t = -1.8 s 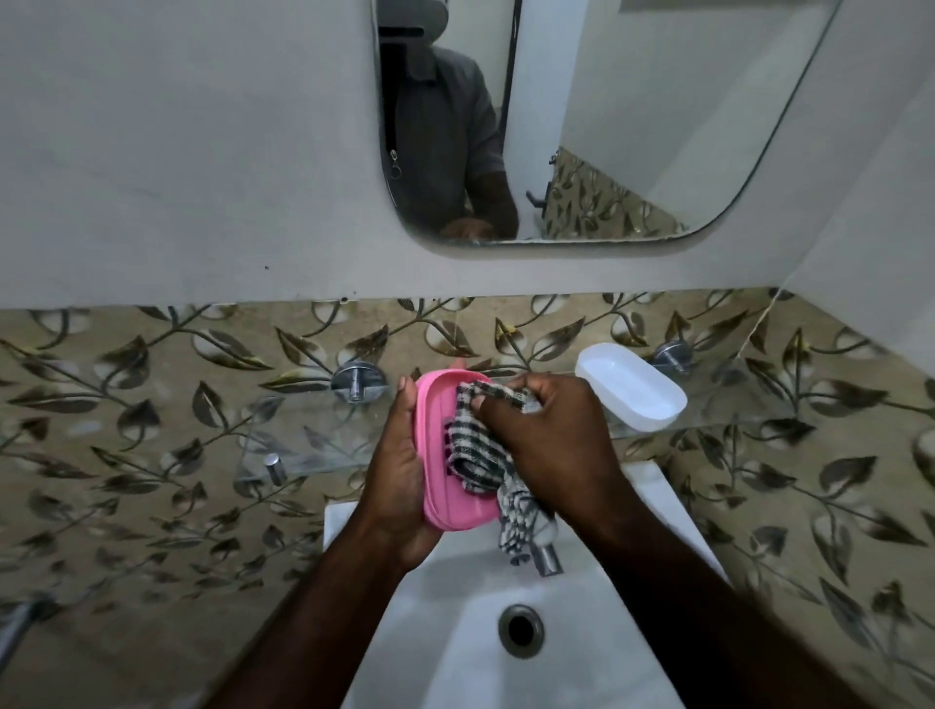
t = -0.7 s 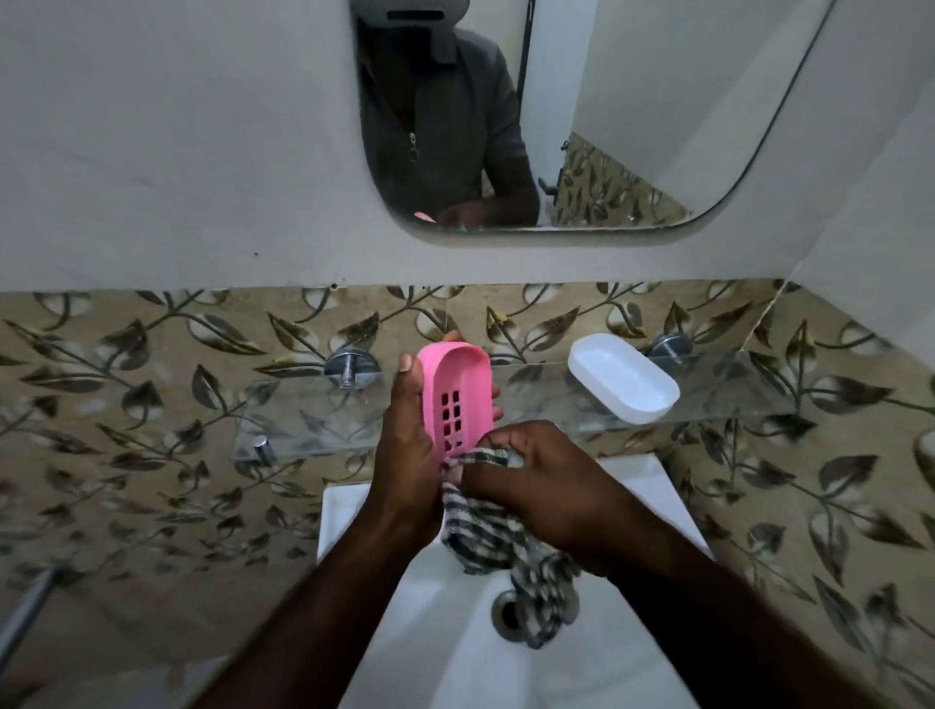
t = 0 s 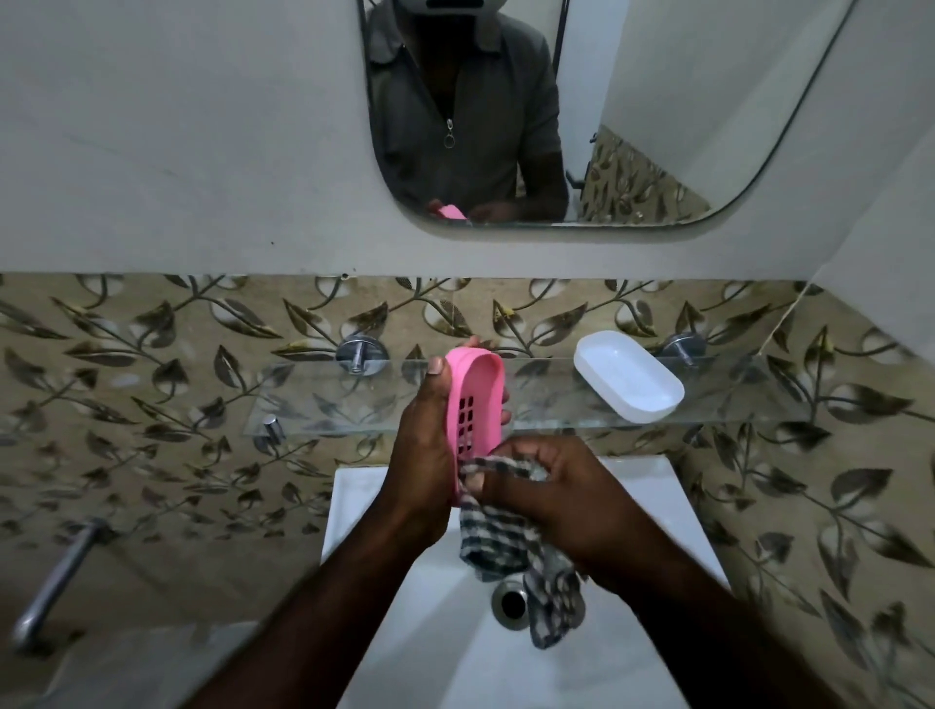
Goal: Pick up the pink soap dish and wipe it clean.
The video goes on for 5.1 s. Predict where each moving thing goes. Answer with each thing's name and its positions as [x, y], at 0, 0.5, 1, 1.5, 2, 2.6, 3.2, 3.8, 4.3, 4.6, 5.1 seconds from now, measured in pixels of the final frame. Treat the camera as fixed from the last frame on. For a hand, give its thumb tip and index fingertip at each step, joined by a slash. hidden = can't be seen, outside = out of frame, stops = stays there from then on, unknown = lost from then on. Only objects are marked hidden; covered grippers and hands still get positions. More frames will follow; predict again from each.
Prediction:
pink soap dish: [473, 424] [483, 443] [462, 457] [488, 448] [495, 452] [494, 460] [482, 440] [473, 439] [473, 430] [472, 438] [471, 426]
checkered cloth: [519, 544] [550, 515] [545, 507] [571, 488] [545, 440] [514, 433] [478, 508] [473, 511] [466, 520] [523, 489] [475, 509]
left hand: [452, 361]/[493, 364] [482, 367]/[470, 370] [403, 378]/[494, 412] [451, 390]/[518, 411] [460, 398]/[521, 411] [474, 397]/[527, 412] [438, 396]/[511, 421] [437, 388]/[490, 423] [423, 379]/[489, 401] [410, 379]/[494, 399] [426, 380]/[484, 396]
right hand: [474, 473]/[471, 481] [514, 453]/[517, 442] [501, 445]/[497, 436] [531, 443]/[541, 437] [529, 405]/[527, 382] [505, 420]/[495, 397] [461, 492]/[452, 473] [467, 488]/[450, 473] [474, 532]/[455, 515] [510, 463]/[491, 432] [471, 515]/[445, 501]

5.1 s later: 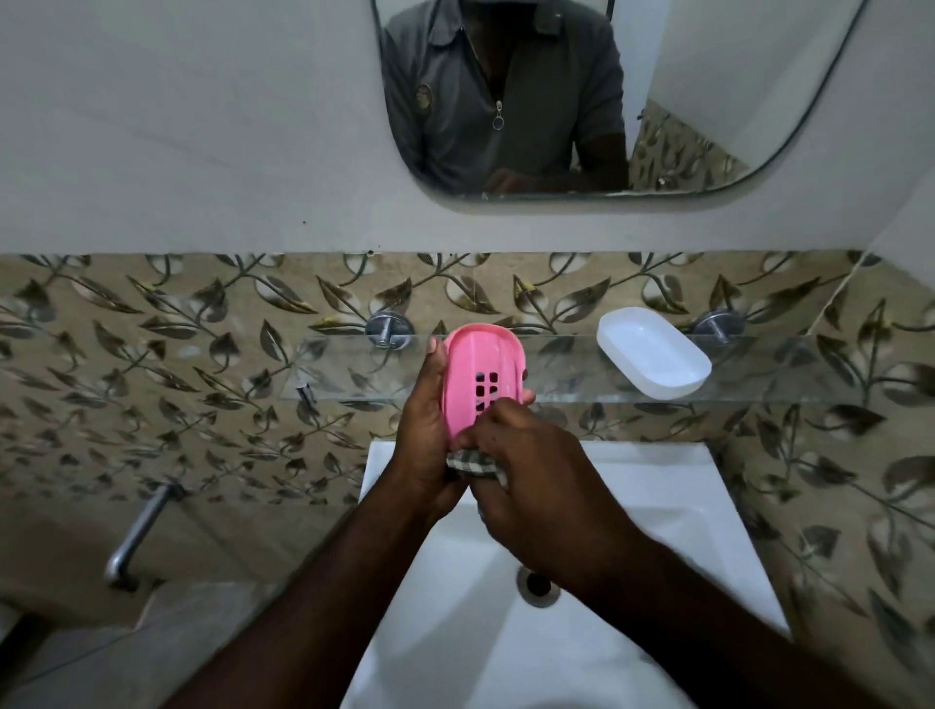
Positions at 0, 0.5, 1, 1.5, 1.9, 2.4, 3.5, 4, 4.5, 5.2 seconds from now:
pink soap dish: [484, 393] [478, 396] [486, 389] [491, 361] [493, 361] [477, 342] [455, 381] [447, 385] [455, 390] [472, 401]
checkered cloth: [478, 466] [494, 483] [509, 455] [539, 435] [533, 434] [504, 414] [531, 485] [494, 471] [486, 458] [508, 390]
left hand: [438, 346]/[499, 366] [429, 340]/[503, 359] [435, 344]/[516, 353] [448, 306]/[497, 322] [457, 296]/[501, 321] [446, 283]/[495, 304] [404, 329]/[489, 337] [409, 344]/[474, 340] [419, 341]/[468, 333] [451, 349]/[504, 358]
right hand: [474, 472]/[451, 458] [504, 489]/[465, 468] [509, 453]/[484, 423] [548, 430]/[517, 402] [544, 423]/[516, 393] [509, 407]/[490, 384] [525, 428]/[540, 399] [474, 426]/[479, 417] [472, 413]/[485, 430] [497, 341]/[501, 342]

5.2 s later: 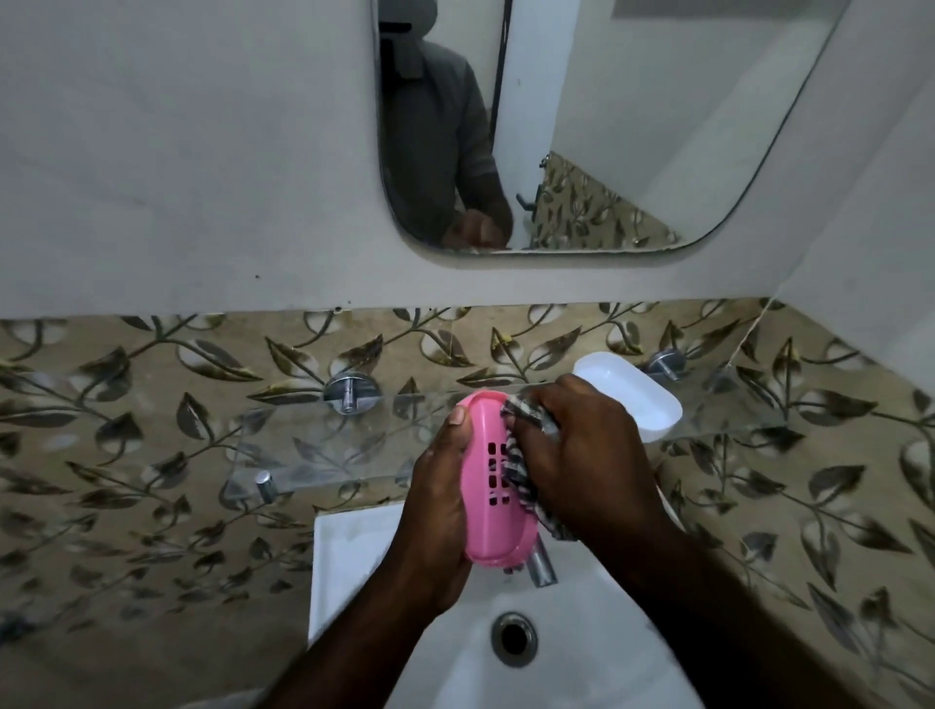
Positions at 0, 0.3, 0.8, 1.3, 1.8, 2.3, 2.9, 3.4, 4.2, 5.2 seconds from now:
pink soap dish: [495, 478] [485, 489] [493, 491] [479, 483] [446, 448] [449, 450] [436, 438] [443, 428] [466, 447] [459, 439]
checkered cloth: [529, 459] [487, 433] [535, 484] [502, 437] [508, 563] [489, 440] [494, 518] [447, 514] [465, 441] [482, 449]
left hand: [470, 423]/[518, 424] [459, 412]/[515, 424] [465, 429]/[512, 431] [452, 413]/[496, 420] [412, 384]/[453, 388] [403, 400]/[457, 402] [390, 381]/[445, 389] [399, 387]/[476, 408] [439, 383]/[499, 390] [437, 392]/[483, 394]
right hand: [512, 407]/[512, 407] [489, 425]/[469, 398] [525, 442]/[535, 461] [490, 429]/[481, 402] [468, 500]/[484, 520] [481, 422]/[470, 396] [477, 493]/[463, 476] [427, 475]/[418, 464] [463, 412]/[456, 395] [479, 388]/[478, 381]

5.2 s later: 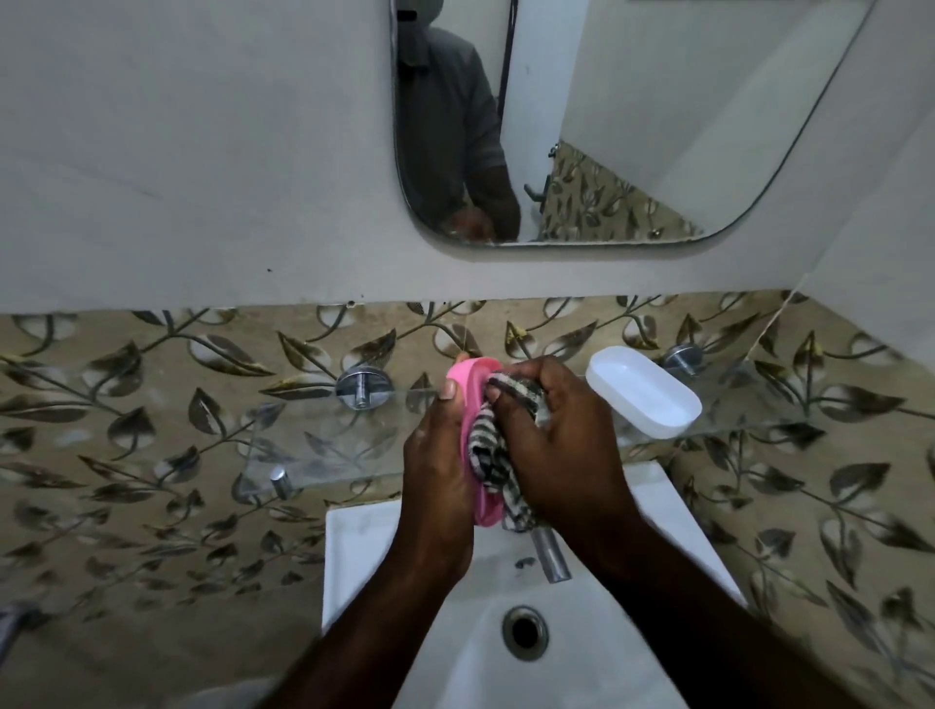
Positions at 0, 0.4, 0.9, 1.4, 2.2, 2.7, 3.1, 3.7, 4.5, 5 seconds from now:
pink soap dish: [476, 436] [440, 424] [481, 426] [478, 447] [491, 459] [494, 500] [503, 483] [504, 484] [491, 499] [475, 499]
checkered cloth: [501, 446] [493, 519] [556, 529] [576, 541] [511, 431] [516, 452] [520, 469] [527, 487] [516, 485] [530, 495]
left hand: [454, 388]/[500, 390] [403, 368]/[428, 362] [448, 387]/[456, 387] [480, 465]/[526, 412] [512, 489]/[526, 467] [499, 497]/[546, 456] [505, 502]/[547, 454] [518, 511]/[550, 442] [518, 514]/[543, 506] [510, 505]/[538, 500]
right hand: [498, 384]/[496, 376] [481, 479]/[472, 476] [511, 457]/[504, 435] [513, 486]/[498, 466] [518, 445]/[487, 383] [515, 470]/[469, 439] [529, 443]/[483, 422] [540, 453]/[491, 422] [516, 490]/[474, 431] [494, 492]/[447, 428]

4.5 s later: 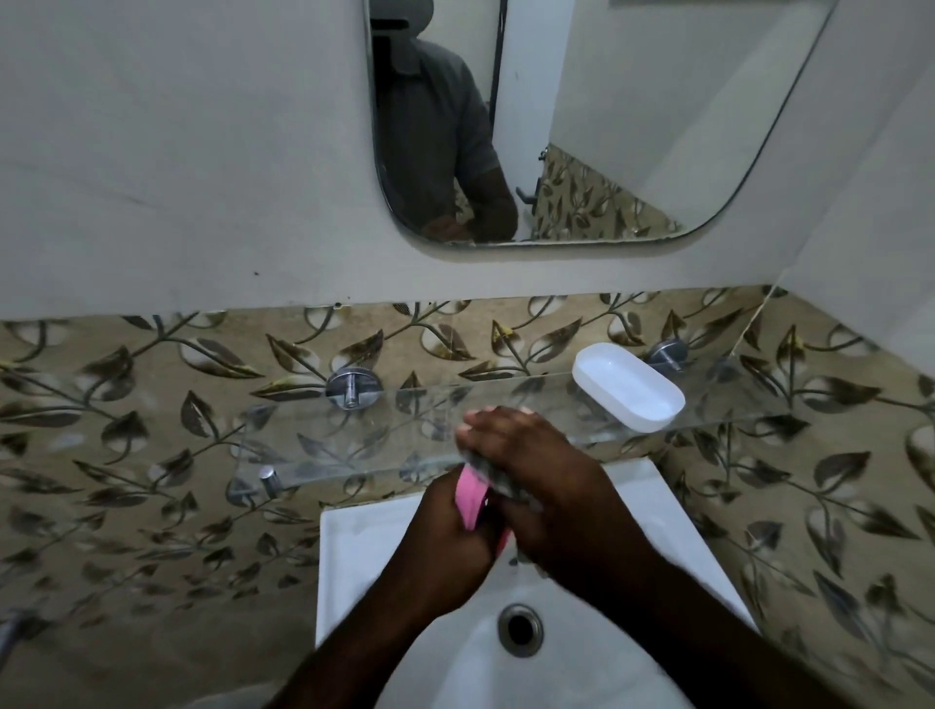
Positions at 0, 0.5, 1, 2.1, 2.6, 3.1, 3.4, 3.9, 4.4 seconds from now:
pink soap dish: [476, 494] [460, 494] [484, 452] [477, 478] [454, 486] [480, 440] [494, 495] [486, 488] [488, 496]
checkered cloth: [500, 479] [513, 488] [528, 498] [516, 474] [526, 489] [537, 504] [542, 504] [522, 451] [519, 477]
left hand: [503, 508]/[527, 500] [495, 500]/[521, 493] [501, 471]/[522, 479] [471, 499]/[518, 464] [471, 485]/[502, 460] [488, 472]/[476, 429] [478, 426]/[536, 452] [462, 431]/[532, 452] [477, 432]/[538, 471]
right hand: [500, 484]/[458, 427] [478, 486]/[432, 425] [521, 451]/[502, 372] [516, 468]/[485, 408] [497, 465]/[456, 410] [532, 428]/[519, 391] [525, 435]/[503, 388] [514, 441]/[488, 381] [518, 446]/[490, 386]

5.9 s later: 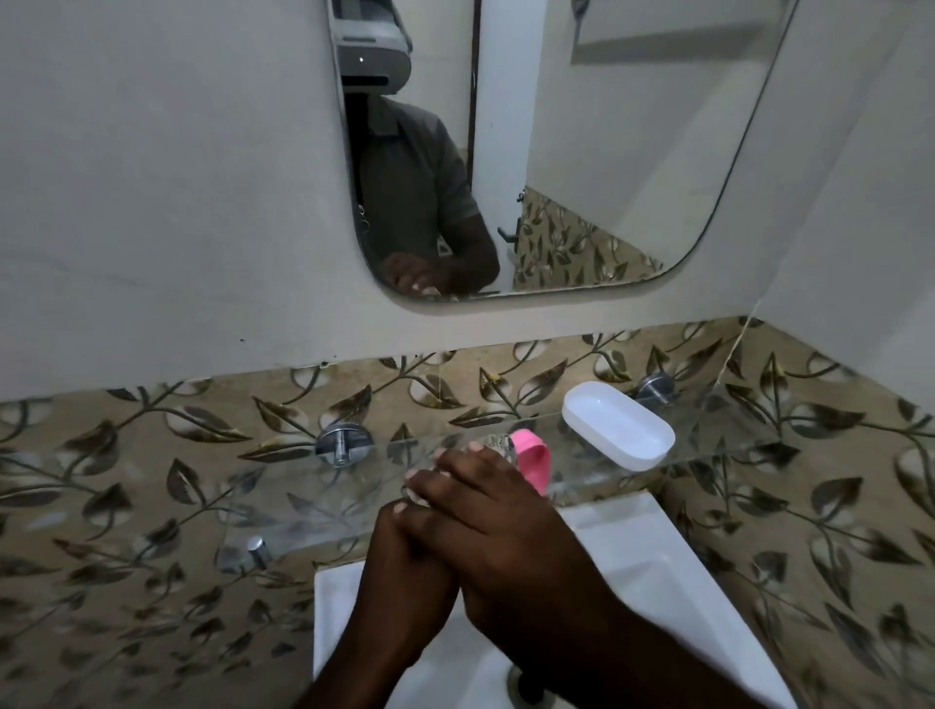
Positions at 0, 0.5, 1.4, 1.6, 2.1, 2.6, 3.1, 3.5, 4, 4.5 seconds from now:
pink soap dish: [526, 462] [458, 502] [487, 469] [470, 457] [463, 483] [478, 472] [482, 495] [475, 558] [465, 521] [435, 477]
checkered cloth: [467, 456] [493, 479] [537, 518] [499, 545] [483, 443] [497, 588] [475, 622] [511, 598] [579, 576] [549, 460]
left hand: [446, 498]/[471, 507] [465, 502]/[483, 487] [512, 480]/[502, 455] [461, 447]/[471, 446] [428, 463]/[461, 441] [445, 479]/[482, 495] [426, 493]/[459, 510] [453, 517]/[493, 521] [414, 510]/[437, 500] [394, 481]/[424, 448]
right hand: [443, 521]/[408, 504] [506, 468]/[468, 427] [522, 463]/[519, 438] [483, 503]/[461, 477] [491, 457]/[486, 436] [481, 511]/[470, 502] [453, 591]/[413, 570] [492, 547]/[462, 524] [588, 515]/[574, 495] [569, 399]/[578, 375]

